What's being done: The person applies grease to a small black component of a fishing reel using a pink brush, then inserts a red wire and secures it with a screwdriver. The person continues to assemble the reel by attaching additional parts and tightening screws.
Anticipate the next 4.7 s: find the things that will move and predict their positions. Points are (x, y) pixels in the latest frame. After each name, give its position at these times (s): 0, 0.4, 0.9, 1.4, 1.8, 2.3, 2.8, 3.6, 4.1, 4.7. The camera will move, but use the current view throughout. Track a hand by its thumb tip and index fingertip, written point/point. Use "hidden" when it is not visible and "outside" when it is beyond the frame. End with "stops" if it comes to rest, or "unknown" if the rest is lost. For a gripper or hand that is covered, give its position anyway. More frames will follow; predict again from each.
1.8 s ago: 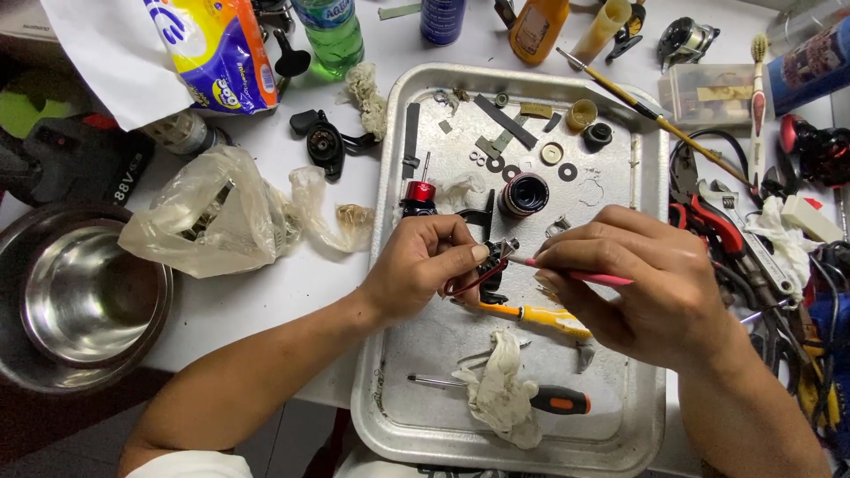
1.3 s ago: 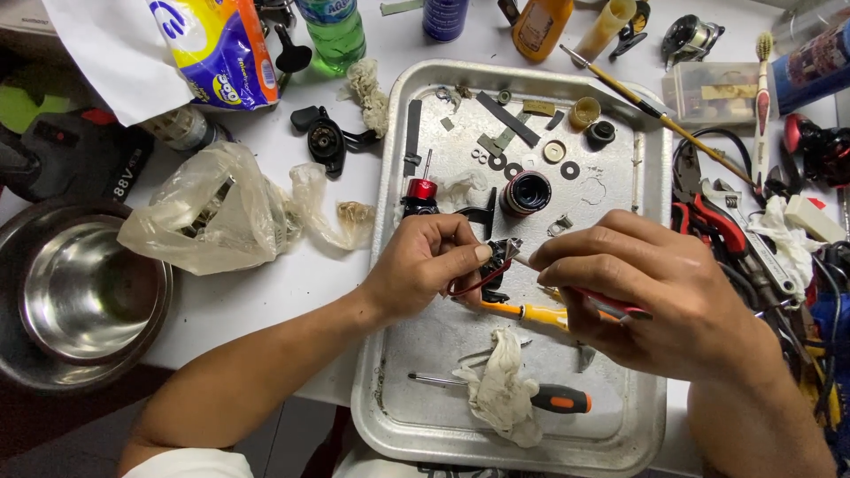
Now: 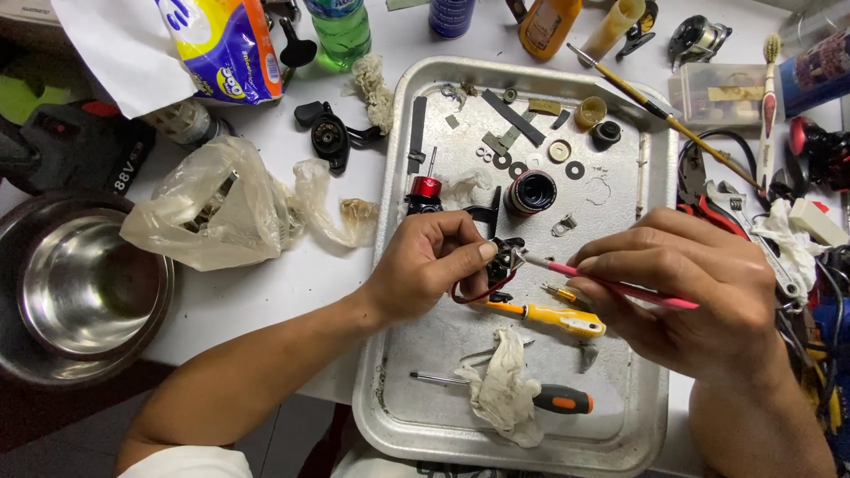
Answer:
pink-handled brush: (608, 283) (589, 276) (599, 258) (592, 288) (588, 292) (586, 292) (585, 293) (594, 287) (598, 293) (579, 301)
red bail wire with black arm: (486, 287) (490, 303) (487, 306) (484, 284) (485, 284) (488, 290) (489, 298) stops
right hand: (569, 275)/(587, 269) (551, 275)/(577, 268) (568, 250)/(583, 252) (567, 285)/(576, 273) (569, 289)/(573, 281) (559, 289)/(569, 282) (555, 284)/(564, 277) (559, 285)/(571, 272) (569, 284)/(577, 279) (555, 306)/(560, 290)

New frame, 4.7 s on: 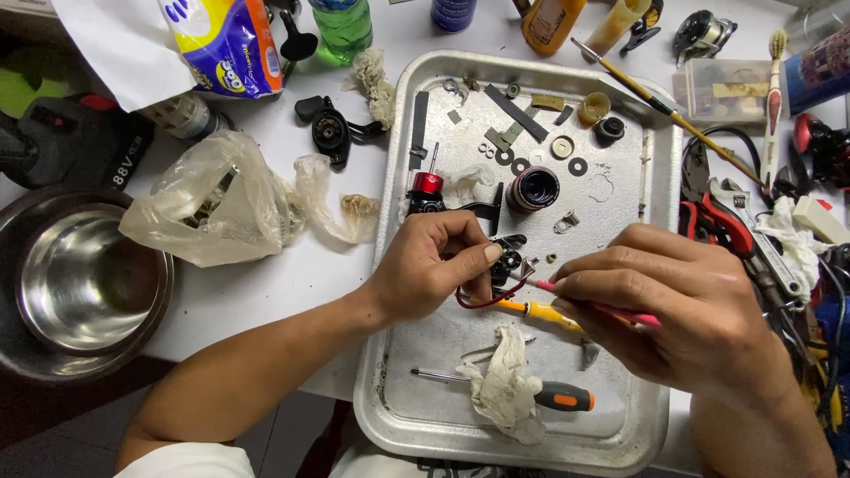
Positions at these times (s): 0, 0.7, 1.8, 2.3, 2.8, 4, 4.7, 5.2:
pink-handled brush: (584, 299) (604, 296) (596, 287) (583, 294) (681, 282) (640, 305) (639, 309) (672, 318)
red bail wire with black arm: (491, 295) (489, 289) (493, 297) (494, 299) (481, 313) (534, 324) stops
left hand: (499, 253)/(486, 268) (498, 252)/(486, 267) (503, 255)/(487, 271) (505, 257)/(489, 272) (506, 259)/(500, 268) (530, 329)/(526, 323) (529, 333)/(524, 323) (525, 324)/(524, 321)
right hand: (560, 304)/(565, 288) (561, 290)/(585, 287) (552, 281)/(574, 274) (543, 297)/(555, 276) (632, 267)/(657, 264) (603, 307)/(609, 297) (604, 324)/(604, 314) (627, 326)/(621, 311)

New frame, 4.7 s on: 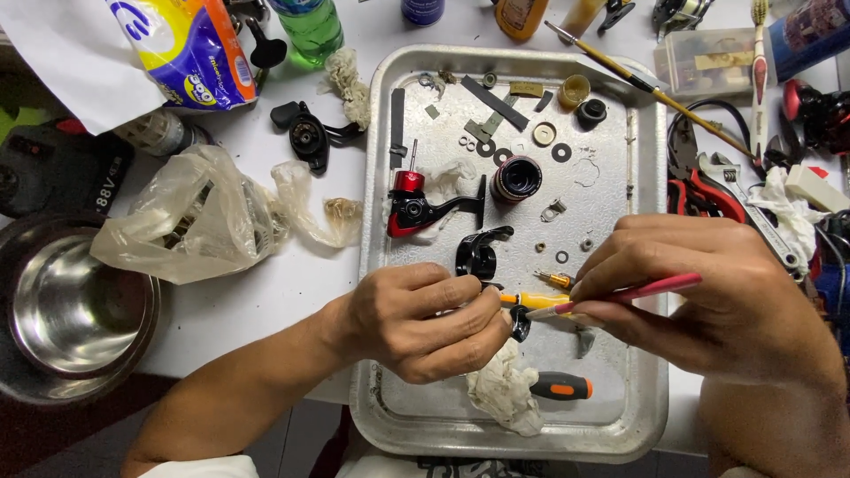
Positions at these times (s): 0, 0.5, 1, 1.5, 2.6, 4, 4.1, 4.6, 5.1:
pink-handled brush: (611, 297) (645, 304) (618, 307) (599, 284) (635, 286) (621, 286) stops
right hand: (577, 315)/(578, 304) (602, 315)/(594, 300) (574, 316)/(584, 306) (556, 288)/(592, 302) (610, 305)/(584, 295) (596, 303)/(572, 296) (599, 301)/(582, 294) (591, 296)/(580, 285) (591, 297)/(582, 290)

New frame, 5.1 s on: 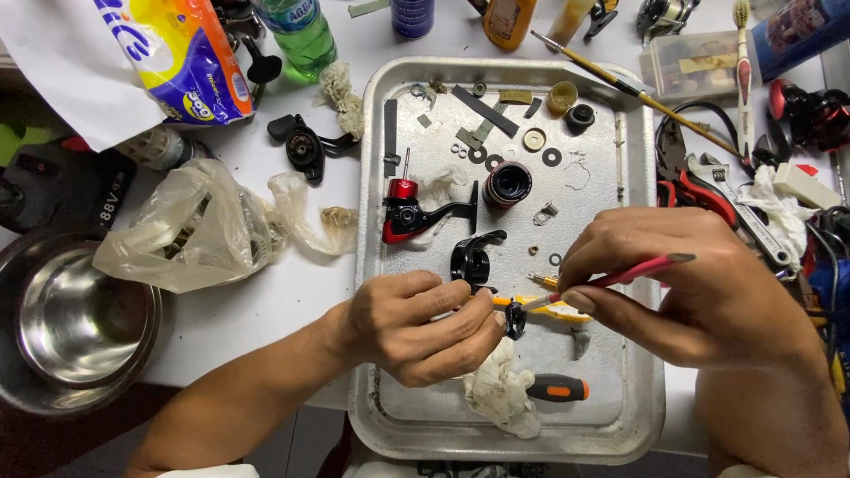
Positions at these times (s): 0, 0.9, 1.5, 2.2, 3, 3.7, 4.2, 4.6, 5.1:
pink-handled brush: (606, 281) (581, 302) (586, 278) (598, 273) (607, 275) (609, 288) (592, 301) (626, 283) (668, 260)
red bail wire with black arm: (507, 319) (509, 314) (510, 315) (511, 317) (509, 318) (512, 315) (510, 310) (510, 308) (470, 337)
left hand: (497, 327)/(493, 322) (498, 319)/(497, 313) (501, 324)/(498, 312) (499, 322)/(496, 317) (495, 322)/(492, 317) (496, 321)/(493, 316) (496, 315)/(497, 308) (500, 308)/(491, 308) (488, 298)/(485, 279)
right hand: (572, 296)/(565, 290) (534, 305)/(564, 299) (536, 281)/(588, 286) (552, 282)/(582, 283) (565, 284)/(578, 284) (556, 289)/(593, 297) (528, 297)/(586, 302) (570, 281)/(602, 285) (617, 254)/(625, 251)

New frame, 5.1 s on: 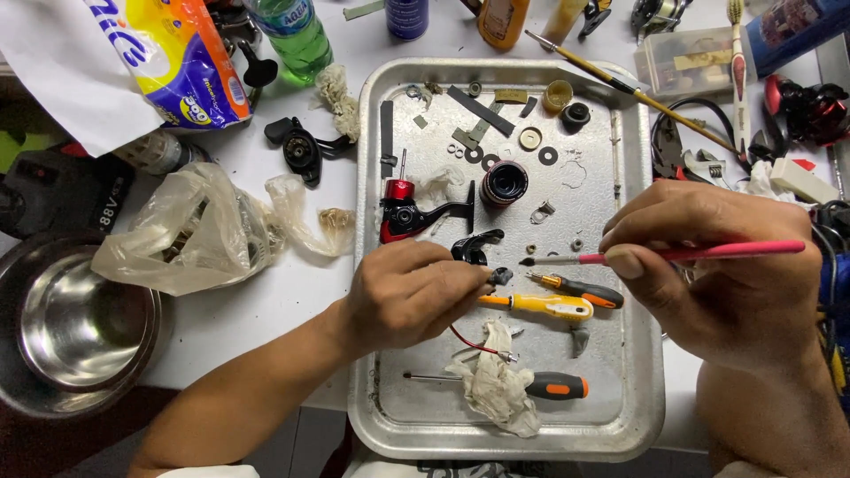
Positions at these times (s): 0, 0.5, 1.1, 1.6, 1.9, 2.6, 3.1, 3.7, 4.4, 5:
pink-handled brush: (661, 255) (576, 230) (526, 242) (526, 245) (534, 238) (569, 248) (563, 254) (567, 243) (562, 238) (581, 233)
red bail wire with black arm: (467, 335) (450, 311) (448, 298) (447, 278) (444, 278) (467, 293) (475, 303) (467, 297) (460, 302) (457, 297)
left hand: (485, 296)/(482, 277) (468, 252)/(469, 244) (464, 250)/(457, 255) (467, 248)/(468, 244) (455, 248)/(450, 252) (464, 249)/(446, 262) (468, 255)/(451, 267) stops
right hand: (611, 250)/(619, 247) (543, 237)/(530, 218) (478, 263)/(497, 233) (481, 254)/(496, 234) (486, 275)/(500, 227) (524, 254)/(508, 247) (509, 261)/(507, 254) (523, 254)/(507, 247) (523, 250)/(503, 251) (539, 241)/(520, 243)

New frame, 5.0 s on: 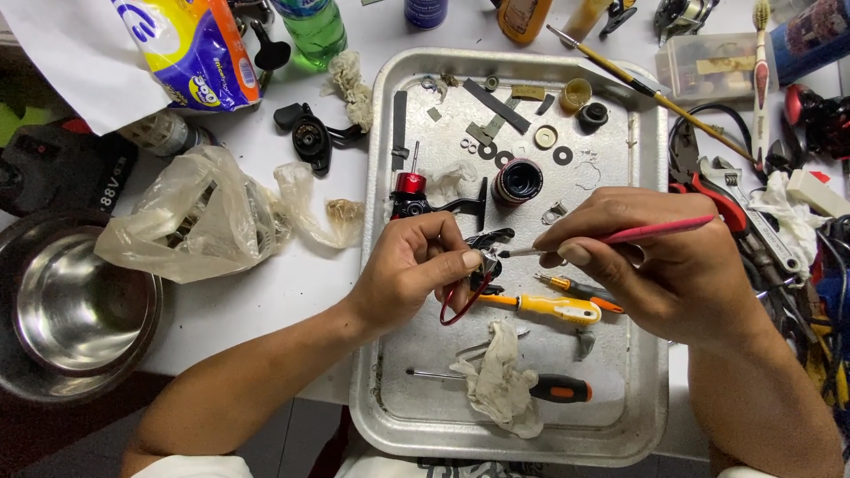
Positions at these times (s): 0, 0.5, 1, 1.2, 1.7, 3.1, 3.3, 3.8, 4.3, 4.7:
pink-handled brush: (608, 239) (589, 266) (582, 283) (579, 290) (581, 288) (583, 213) (582, 219) (601, 260) (564, 294) (580, 281)
red bail wire with black arm: (470, 297) (462, 279) (457, 266) (459, 265) (464, 265) (477, 319) (473, 302) (464, 272) (469, 266) (459, 259)
right hand: (564, 245)/(542, 246) (535, 270)/(526, 263) (525, 283)/(524, 268) (526, 289)/(524, 270) (527, 283)/(526, 267) (540, 226)/(537, 237) (545, 229)/(539, 238) (549, 258)/(545, 265) (500, 294)/(508, 276) (513, 284)/(517, 270)

